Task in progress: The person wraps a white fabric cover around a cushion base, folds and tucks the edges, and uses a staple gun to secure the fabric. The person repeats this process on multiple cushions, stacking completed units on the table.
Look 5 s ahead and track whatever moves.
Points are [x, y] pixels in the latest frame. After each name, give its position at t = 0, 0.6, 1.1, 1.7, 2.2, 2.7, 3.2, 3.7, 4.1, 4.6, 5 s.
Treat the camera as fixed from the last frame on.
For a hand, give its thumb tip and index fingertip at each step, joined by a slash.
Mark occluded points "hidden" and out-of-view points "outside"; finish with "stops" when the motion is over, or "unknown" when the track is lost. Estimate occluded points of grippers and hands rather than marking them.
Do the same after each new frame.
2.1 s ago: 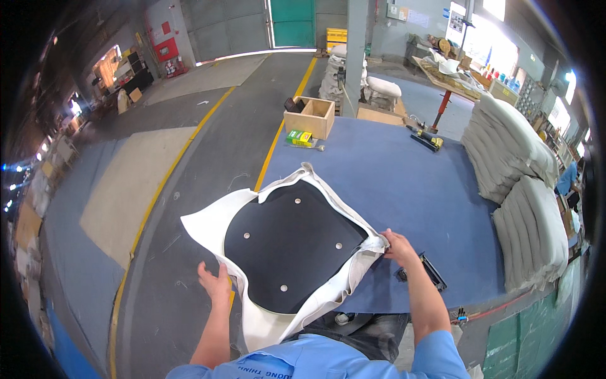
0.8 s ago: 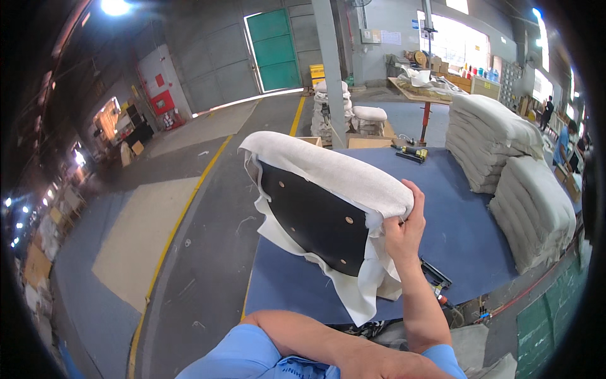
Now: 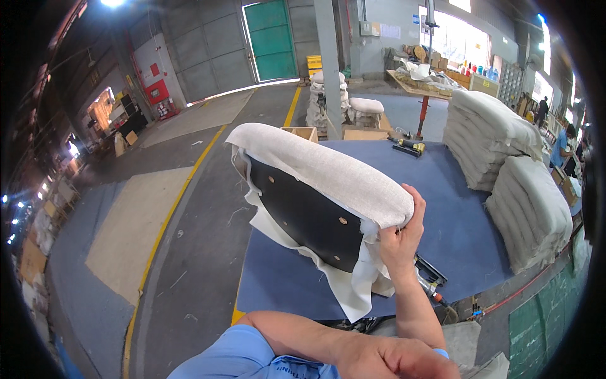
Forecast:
white fabric-covered cushion with black base: [317, 204] [312, 182] [325, 225] [311, 224] [276, 229] [326, 221] [331, 232] [333, 235] [299, 241] [249, 220] [241, 245]
left hand: outside [406, 238]/[413, 237] [348, 186]/[349, 189] [339, 198]/[343, 200] [253, 174]/[231, 156] [320, 205]/[342, 152] [282, 223]/[280, 191] [226, 214]/[237, 208] [211, 281]/[209, 257] [186, 219]/[184, 205] [164, 214]/[170, 217]
right hand: [383, 214]/[404, 186] [380, 218]/[404, 191] [438, 225]/[402, 167] [392, 225]/[358, 189] [291, 298]/[300, 261] [332, 263]/[334, 252] [437, 174]/[426, 172] [445, 186]/[427, 179] [357, 165]/[362, 139] [277, 312]/[274, 320] [273, 300]/[260, 326]

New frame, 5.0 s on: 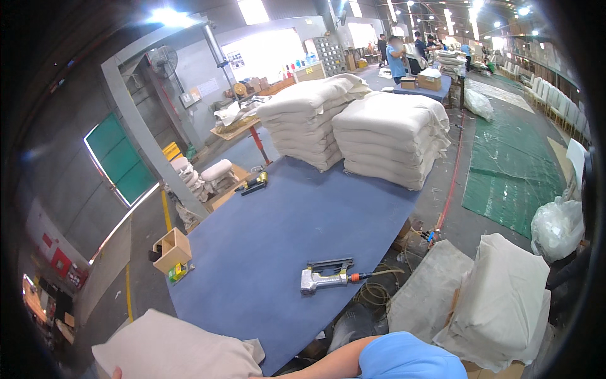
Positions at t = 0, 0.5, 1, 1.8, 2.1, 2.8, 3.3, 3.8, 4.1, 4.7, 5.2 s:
white fabric-covered cushion with black base: [180, 354] [184, 344] [175, 325] [165, 266] [219, 203] [423, 297] [431, 108] [396, 103] stops
left hand: [117, 362]/[124, 363] [98, 369]/[106, 359] [95, 265]/[91, 259] unknown
right hand: [229, 378]/outside outside [231, 364]/[234, 375] [243, 328]/[225, 332] [329, 283]/[311, 257] [459, 361]/[460, 348] [493, 181]/[478, 173] [421, 177]/[422, 175] [405, 275]/[407, 272] [392, 363]/[400, 360] [401, 359]/[406, 358]

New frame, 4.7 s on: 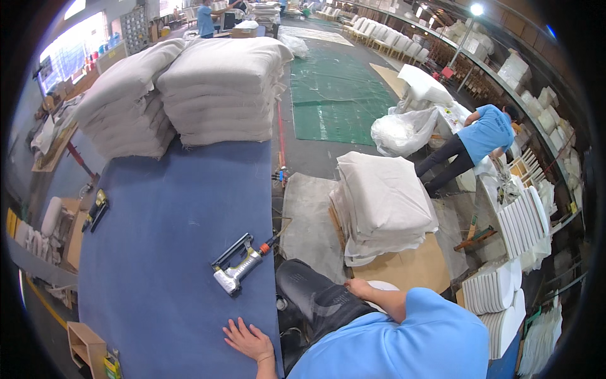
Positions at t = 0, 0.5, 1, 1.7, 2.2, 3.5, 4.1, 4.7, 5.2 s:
white fabric-covered cushion with black base: [383, 194] [383, 194] [383, 194] [383, 194] [386, 195] [403, 176] [385, 203] [292, 339] [231, 353]
silver pneumatic staple gun: [237, 264] [237, 264] [235, 267] [239, 235] stops
left hand: [249, 325]/[236, 318] [245, 328]/[233, 322] [243, 326]/[232, 320] [238, 325]/[227, 319] [238, 330]/[226, 325] [285, 289]/[270, 278] [402, 265]/[408, 253] [354, 373]/outside outside
right hand: [340, 292]/[342, 285] [342, 284]/[343, 281] [243, 276]/[233, 268] [334, 221]/[334, 218] [395, 223]/[389, 228] [424, 184]/[422, 184] [443, 192]/[437, 192] [317, 261]/[302, 266] [264, 241]/[243, 200]

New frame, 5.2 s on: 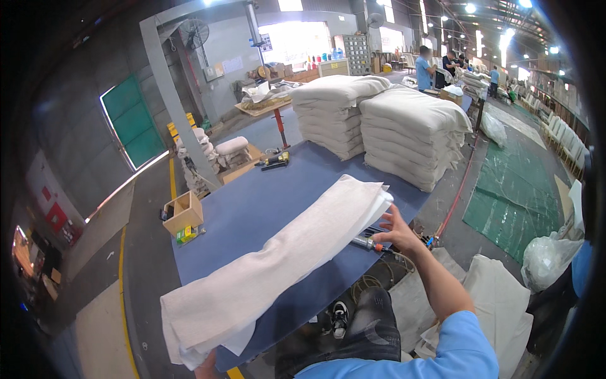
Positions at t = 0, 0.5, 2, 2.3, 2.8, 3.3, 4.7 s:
white fabric-covered cushion with black base: [279, 265] [273, 274] [208, 270] [201, 261] [178, 264] [187, 267] [193, 271]
left hand: [215, 334]/[191, 318] [203, 338]/[189, 327] [218, 302]/[194, 295] [216, 297]/[187, 288] [186, 290]/[146, 271] [171, 291]/[154, 294] [170, 264]/[158, 256]
right hand: [371, 237]/[380, 207] [330, 259]/[327, 237] [234, 233]/[216, 220] [170, 247]/[152, 244] [183, 276]/[168, 255] [175, 263]/[163, 256] [172, 245]/[165, 239]

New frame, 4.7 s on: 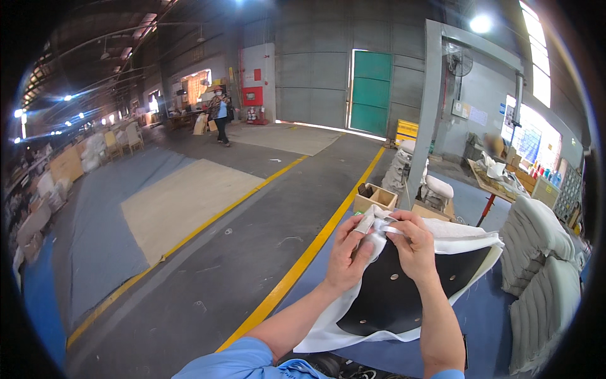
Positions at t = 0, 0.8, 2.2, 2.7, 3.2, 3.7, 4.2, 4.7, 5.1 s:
white fabric-covered cushion with black base: [402, 277] [405, 277] [417, 279] [398, 273] [407, 277] [404, 282] [409, 285] [412, 285] [400, 277]
silver pneumatic staple gun: [459, 348] [459, 348] [459, 348] [459, 348] [457, 347] [456, 326] [402, 277] [402, 282] [435, 333]
left hand: [373, 245]/[371, 231] [374, 239]/[375, 236] [384, 241]/[373, 200] [340, 235]/[337, 209] [358, 240]/[351, 212] [362, 239]/[357, 207] [368, 250]/[366, 208] [365, 254]/[367, 212] [344, 252]/[344, 212]
right hand: [388, 235]/[390, 227] [391, 228]/[394, 220] [379, 255]/[378, 244] [426, 315]/[430, 308] [448, 350]/[459, 339] [439, 335]/[454, 311] [382, 291]/[399, 250] [380, 291]/[392, 251] [408, 336]/[418, 304]

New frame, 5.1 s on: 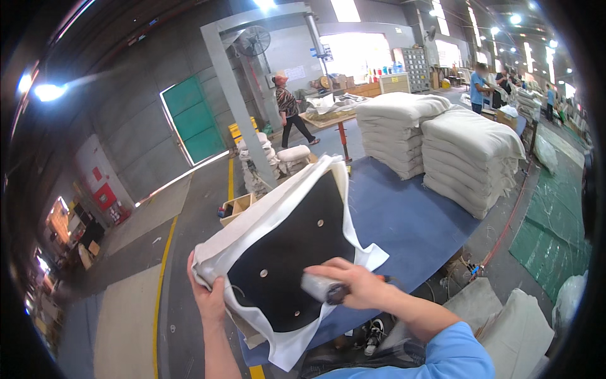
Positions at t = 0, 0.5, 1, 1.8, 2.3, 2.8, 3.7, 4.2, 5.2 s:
white fabric-covered cushion with black base: [282, 261] [292, 256] [295, 259] [298, 280] [296, 278] [293, 274] [290, 269] stops
silver pneumatic staple gun: [327, 287] [422, 257] [421, 259] [419, 263] stops
left hand: [221, 280]/[194, 252] [220, 308]/[188, 278] [215, 325]/[182, 292] [306, 221]/[290, 182] [289, 214]/[281, 190] [288, 213]/[278, 192] [293, 206]/[295, 198] [295, 214]/[298, 200] [280, 204]/[270, 185]
right hand: [334, 295]/[308, 271] [408, 261]/[407, 244] [333, 210]/[330, 169] [303, 234]/[313, 180] [305, 214]/[317, 194] [311, 209]/[312, 200] [293, 218]/[292, 212] [300, 197]/[308, 191] [406, 268]/[407, 257]

